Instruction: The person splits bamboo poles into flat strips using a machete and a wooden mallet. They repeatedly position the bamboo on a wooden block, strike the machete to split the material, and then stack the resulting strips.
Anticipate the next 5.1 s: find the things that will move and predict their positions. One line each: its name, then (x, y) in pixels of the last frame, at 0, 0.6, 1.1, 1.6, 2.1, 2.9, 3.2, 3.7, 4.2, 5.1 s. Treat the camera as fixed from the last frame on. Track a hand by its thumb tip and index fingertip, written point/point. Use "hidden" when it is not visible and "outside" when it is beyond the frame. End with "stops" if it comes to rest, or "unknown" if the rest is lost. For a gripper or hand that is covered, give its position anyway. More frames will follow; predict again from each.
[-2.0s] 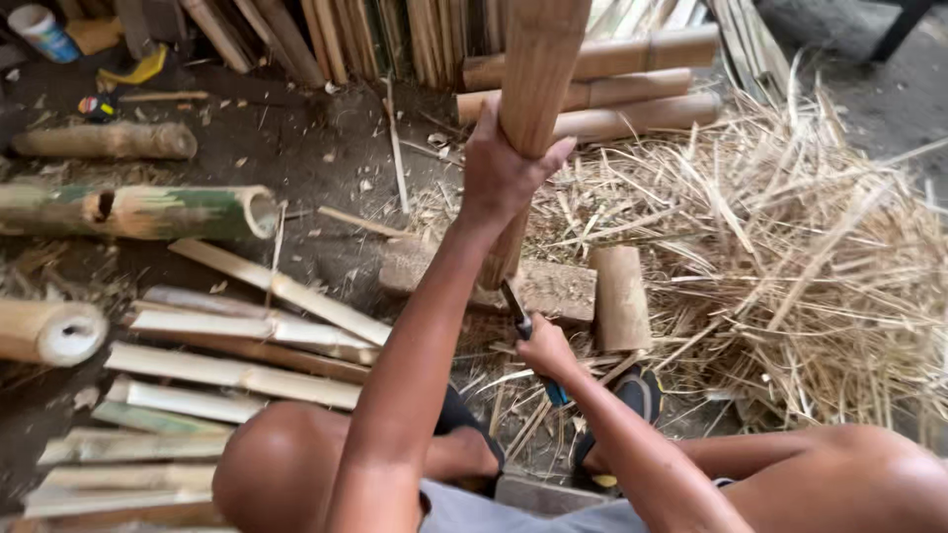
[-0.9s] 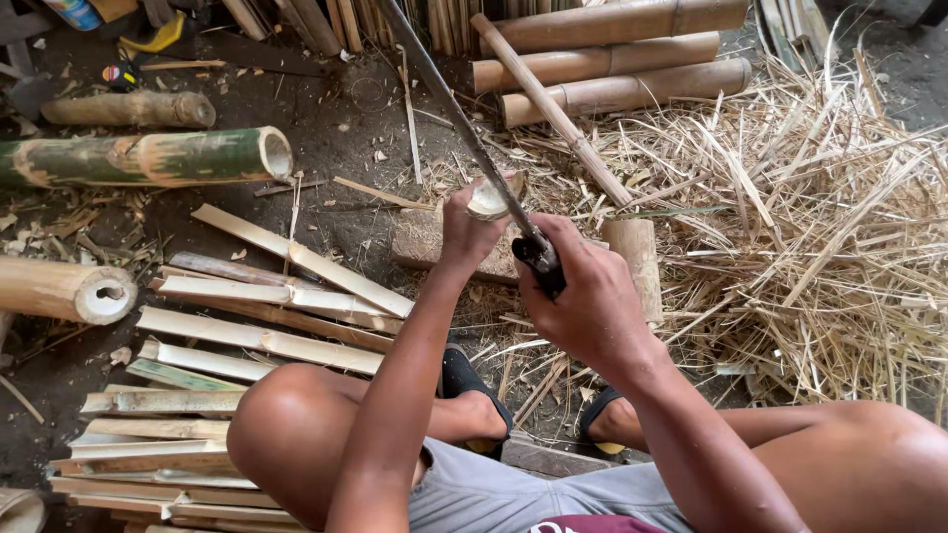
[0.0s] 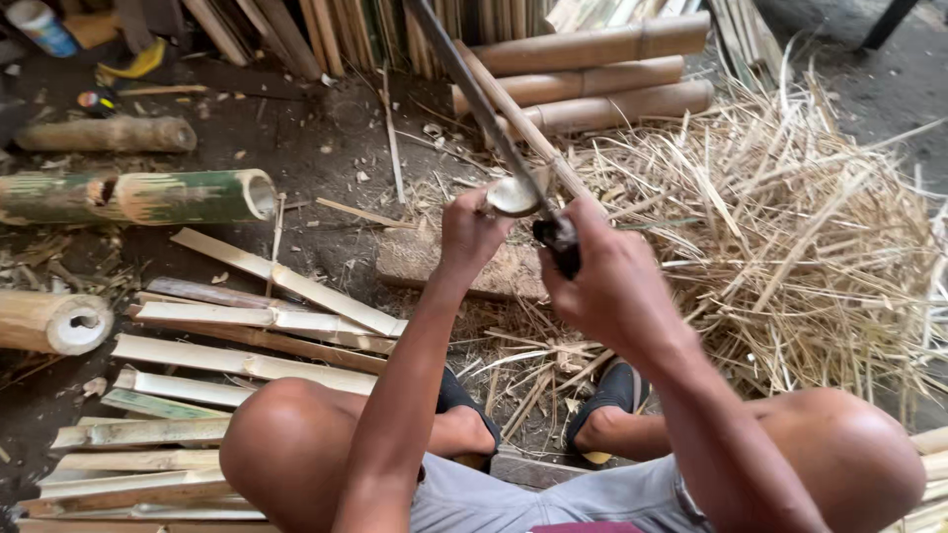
machete with blue handle: (492, 133) (482, 118) (537, 267) (570, 262) (573, 245) stops
split bamboo half pole: (508, 200) (514, 147) (537, 102) (473, 113) (482, 94) (507, 96) (505, 87) (351, 208) (205, 434) (222, 428)
narrow bamboo strip: (526, 130) (526, 130) (526, 130) (526, 130) (526, 130) (584, 51) (553, 69) (351, 186) (193, 428) (222, 424)
tan bamboo slat: hidden (562, 104) (581, 94) (516, 119) (546, 96) (552, 85) (541, 83) (347, 200) (196, 427) (215, 429)
left hand: (524, 201)/(509, 181) (549, 173)/(480, 120) (590, 122)/(563, 104) (494, 58)/(484, 62) (492, 57)/(486, 70) (554, 134)/(550, 142) (558, 115)/(551, 129) (340, 204)/(304, 205) (233, 427)/(194, 469) (290, 387)/(225, 430)
right hand: (550, 253)/(571, 230) (533, 220)/(535, 213) (548, 290)/(558, 270) (579, 298)/(599, 265) (558, 212)/(588, 176) (601, 184)/(614, 155) (600, 170)/(605, 151) (432, 279)/(432, 250) (343, 435)/(319, 393) (366, 378)/(345, 373)

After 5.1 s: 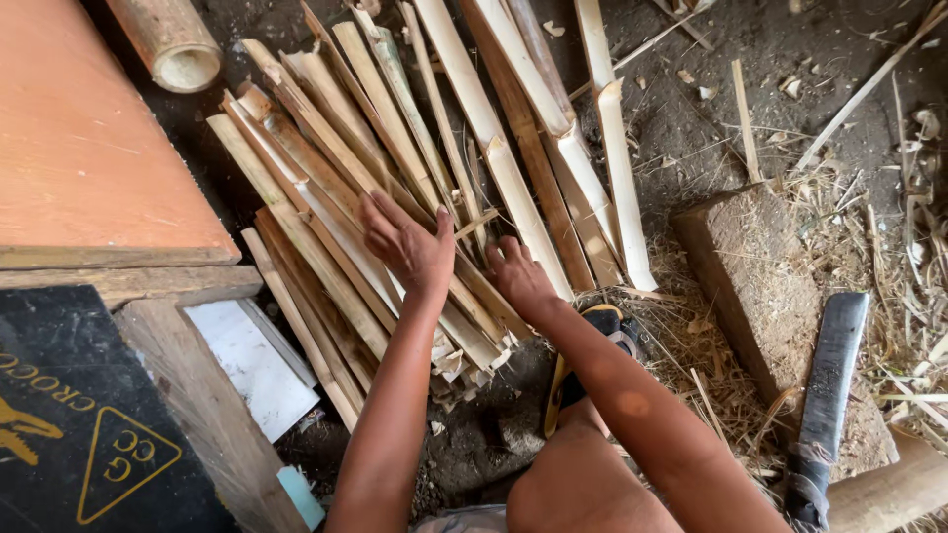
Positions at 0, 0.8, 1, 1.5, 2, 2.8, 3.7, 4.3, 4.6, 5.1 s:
machete with blue handle: (827, 407) (827, 407) (827, 407) (827, 407) (845, 409) outside outside outside outside outside
wide pale bamboo slat: (496, 152) (529, 133) (573, 117) (612, 99) (623, 99) stops
brown bamboo slat: (533, 155) (533, 155) (533, 155) (541, 109) (534, 138) stops
left hand: (443, 209)/(368, 186) (489, 217)/(483, 192) (517, 198)/(506, 174) (598, 183)/(560, 157) (910, 344)/(894, 335) (925, 304)/(921, 292) outside outside outside outside
right hand: (497, 270)/(487, 243) (571, 243)/(568, 241) (606, 231)/(611, 214) (629, 229)/(647, 194) (819, 419)/(844, 432) (933, 448)/(926, 460) outside outside outside outside

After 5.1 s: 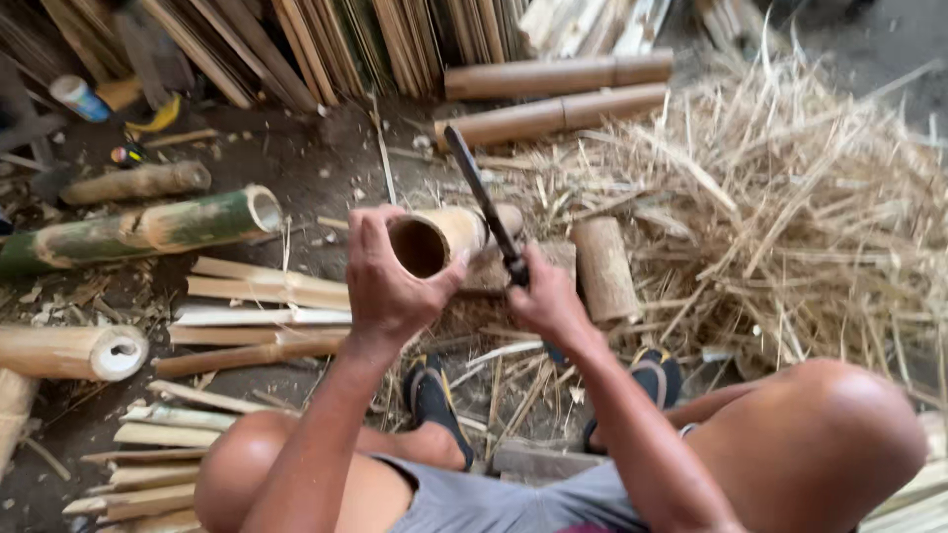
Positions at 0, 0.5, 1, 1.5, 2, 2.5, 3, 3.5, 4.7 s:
machete with blue handle: (498, 232) (463, 210) (467, 254) (486, 207) (454, 218) (418, 226) (497, 236) (528, 263) (530, 272)
left hand: (458, 253)/(401, 214) (448, 250)/(393, 213) (449, 251)/(398, 210) (441, 262)/(398, 225) (430, 254)/(385, 229) (427, 256)/(379, 228) (427, 256)/(379, 228) (441, 269)/(389, 206) (442, 239)/(384, 201)
right hand: (519, 291)/(526, 270) (492, 299)/(502, 276) (503, 303)/(505, 277) (506, 294)/(513, 267) (484, 298)/(492, 279) (487, 296)/(491, 271) (512, 288)/(514, 270) (537, 300)/(546, 272) (537, 291)/(543, 264)

